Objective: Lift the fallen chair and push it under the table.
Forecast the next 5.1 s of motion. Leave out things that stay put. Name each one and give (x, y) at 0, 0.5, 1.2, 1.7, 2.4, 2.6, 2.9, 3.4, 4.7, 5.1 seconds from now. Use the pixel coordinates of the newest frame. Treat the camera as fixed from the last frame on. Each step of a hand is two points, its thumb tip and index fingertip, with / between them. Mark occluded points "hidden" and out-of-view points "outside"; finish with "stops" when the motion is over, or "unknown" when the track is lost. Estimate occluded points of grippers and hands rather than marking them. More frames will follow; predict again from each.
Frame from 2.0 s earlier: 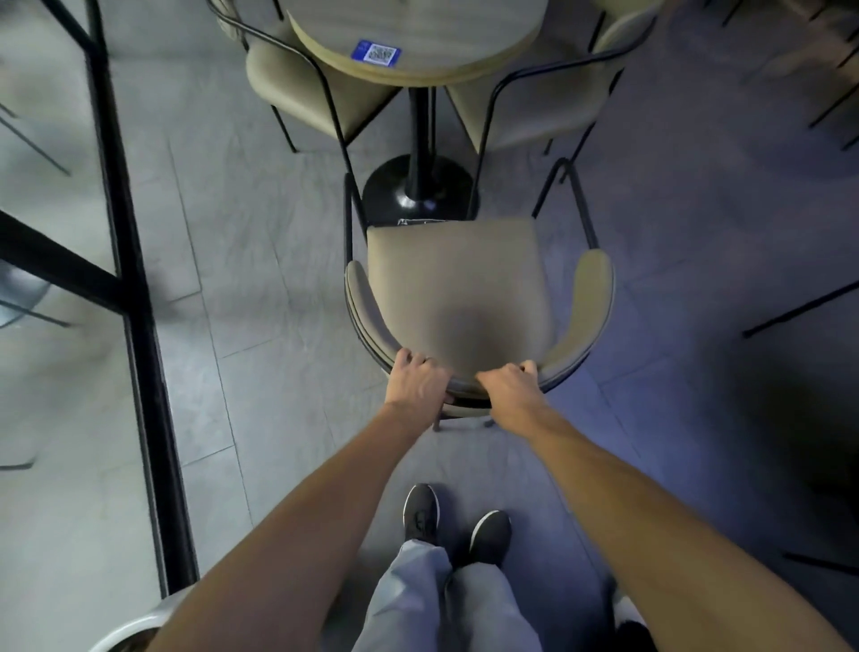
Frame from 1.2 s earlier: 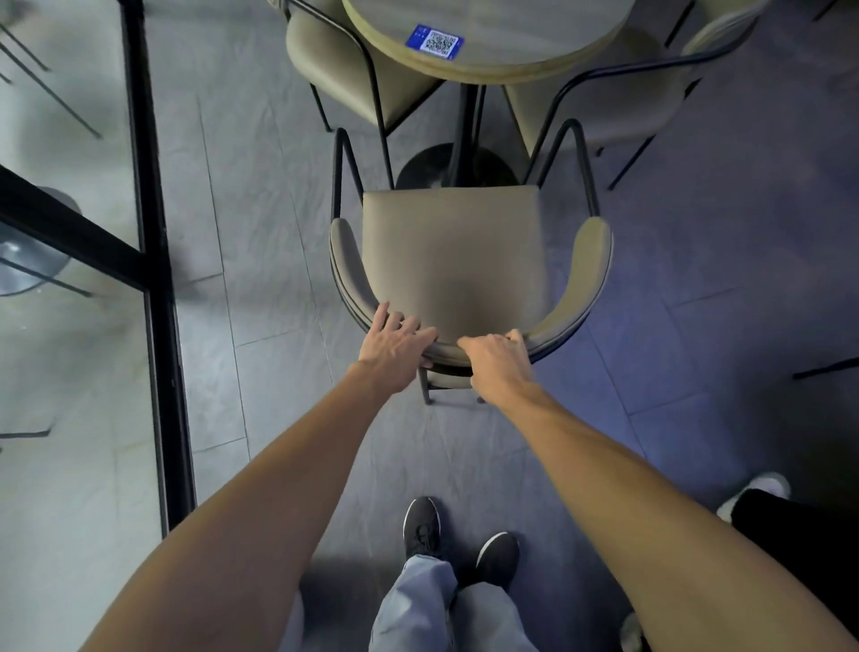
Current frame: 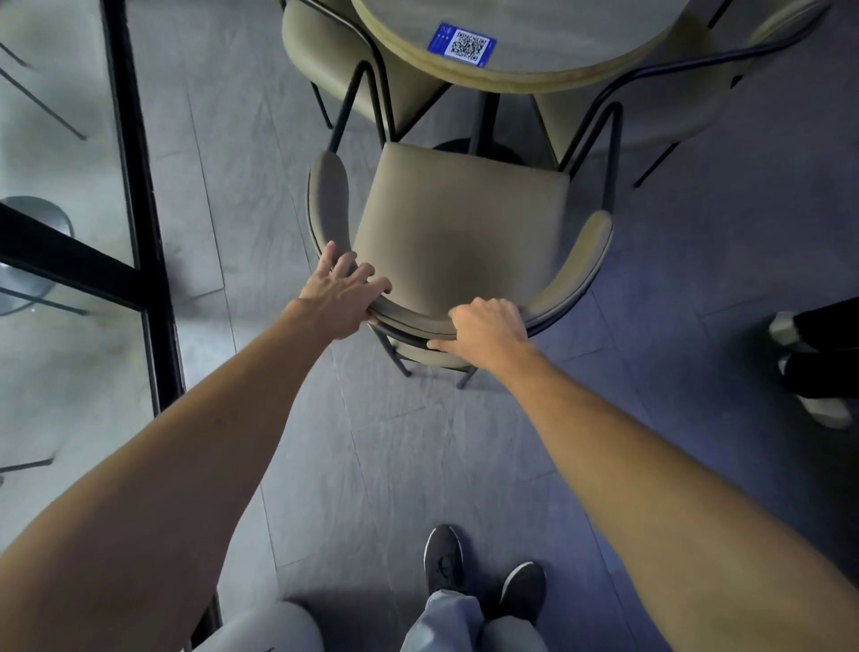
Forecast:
beige padded armchair with black frame: (456, 235) (457, 237) (594, 169) stops
beige padded armchair with black frame: (658, 97) (658, 97) (658, 97) (658, 97) (658, 97) (658, 97) (658, 97) (658, 97) (658, 97) (628, 65)
left hand: (373, 314)/(387, 283) (429, 336)/(432, 310) (465, 315)/(466, 290) (729, 99)/(703, 69) outside outside outside outside outside outside
right hand: (429, 338)/(465, 329) (433, 336)/(461, 331) (469, 333)/(485, 298) (743, 115)/(748, 77) outside outside outside outside outside outside

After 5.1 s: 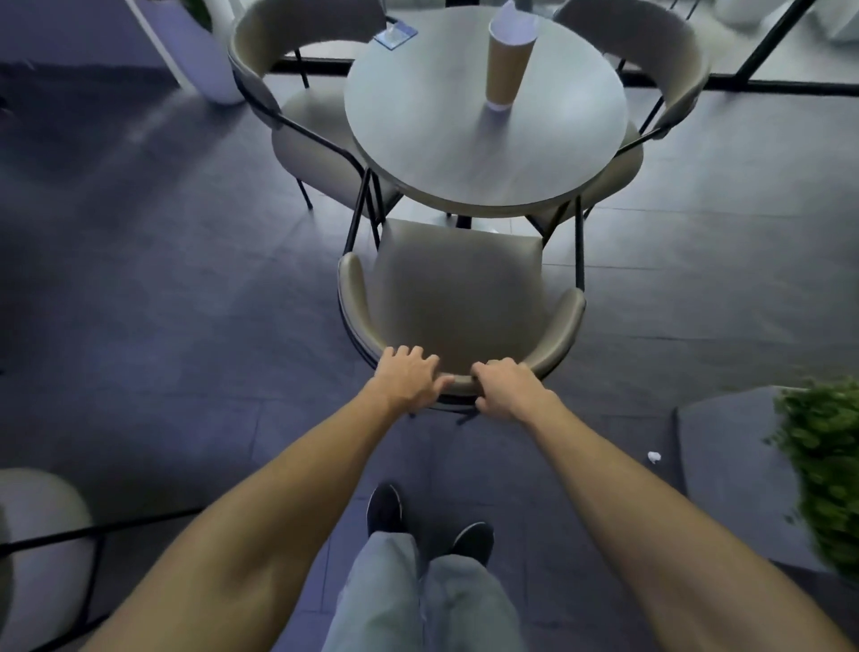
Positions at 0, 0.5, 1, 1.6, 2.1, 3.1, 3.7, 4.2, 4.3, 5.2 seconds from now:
beige padded armchair with black frame: (456, 302) (457, 307) (456, 322) (455, 326) (456, 325) (677, 100) stops
left hand: (450, 374)/(428, 364) (429, 386)/(419, 371) (439, 416)/(427, 396) (436, 418)/(431, 396) (438, 419)/(431, 400) (507, 343)/(480, 311) (751, 185)/(694, 168) (802, 110)/(751, 109) (799, 84)/(752, 86) outside
right hand: (480, 396)/(480, 378) (490, 389)/(480, 385) (499, 409)/(486, 405) (494, 421)/(484, 410) (496, 419)/(480, 410) (533, 377)/(537, 347) (741, 221)/(747, 169) (829, 117)/(822, 72) (825, 90)/(817, 47) outside

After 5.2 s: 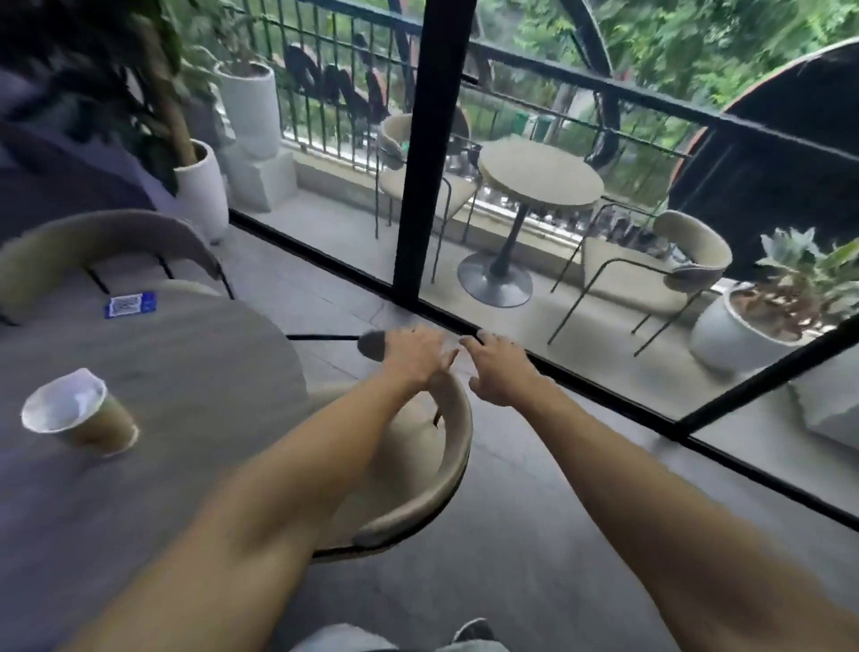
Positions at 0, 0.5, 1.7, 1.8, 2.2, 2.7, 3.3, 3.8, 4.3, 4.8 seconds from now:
beige padded armchair with black frame: (389, 450) (389, 450) (389, 450) (389, 450) (371, 438) (363, 443) (369, 448) (367, 452) (364, 455) (351, 477)
left hand: (454, 347)/(435, 339) (432, 318)/(408, 321) (489, 394)/(475, 416) (491, 400)/(477, 421) (477, 426)/(461, 431) (470, 433)/(457, 428) (481, 435)/(467, 428) (483, 434)/(466, 427) (485, 437)/(473, 432) (486, 407)/(474, 418)
right hand: (469, 378)/(463, 336) (460, 334)/(437, 309) (491, 380)/(459, 378) (490, 382)/(460, 380) (480, 387)/(459, 391) (458, 388)/(454, 396) (467, 384)/(465, 395) (474, 388)/(473, 396) (475, 388)/(472, 396) (485, 386)/(470, 392)

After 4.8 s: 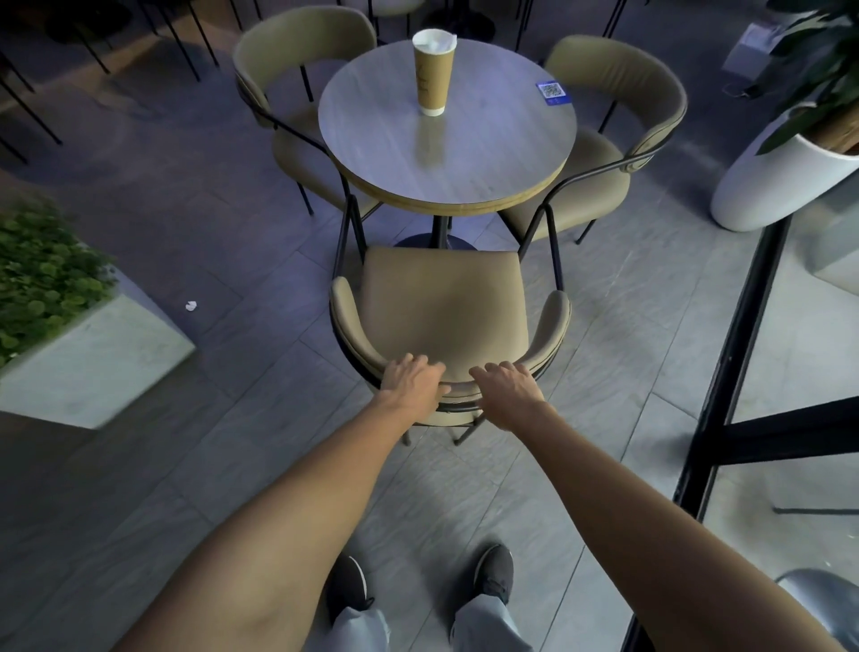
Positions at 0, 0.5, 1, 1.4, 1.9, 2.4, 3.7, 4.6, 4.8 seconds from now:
beige padded armchair with black frame: (597, 159) (597, 159) (597, 159) (597, 159) (597, 159) (597, 159) (586, 137) stops
left hand: (447, 381)/(437, 372) (619, 321)/(604, 305) (744, 207)/(732, 185) (762, 118)/(760, 102) (756, 66)/(749, 50) (701, 50)/(676, 45) (689, 90)/(669, 96) stops
right hand: (485, 398)/(476, 377) (623, 340)/(608, 311) (736, 235)/(727, 201) (770, 136)/(755, 118) (771, 54)/(749, 43) (705, 40)/(687, 39) (669, 71)/(658, 80) (665, 64)/(657, 79) (667, 64)/(660, 78)

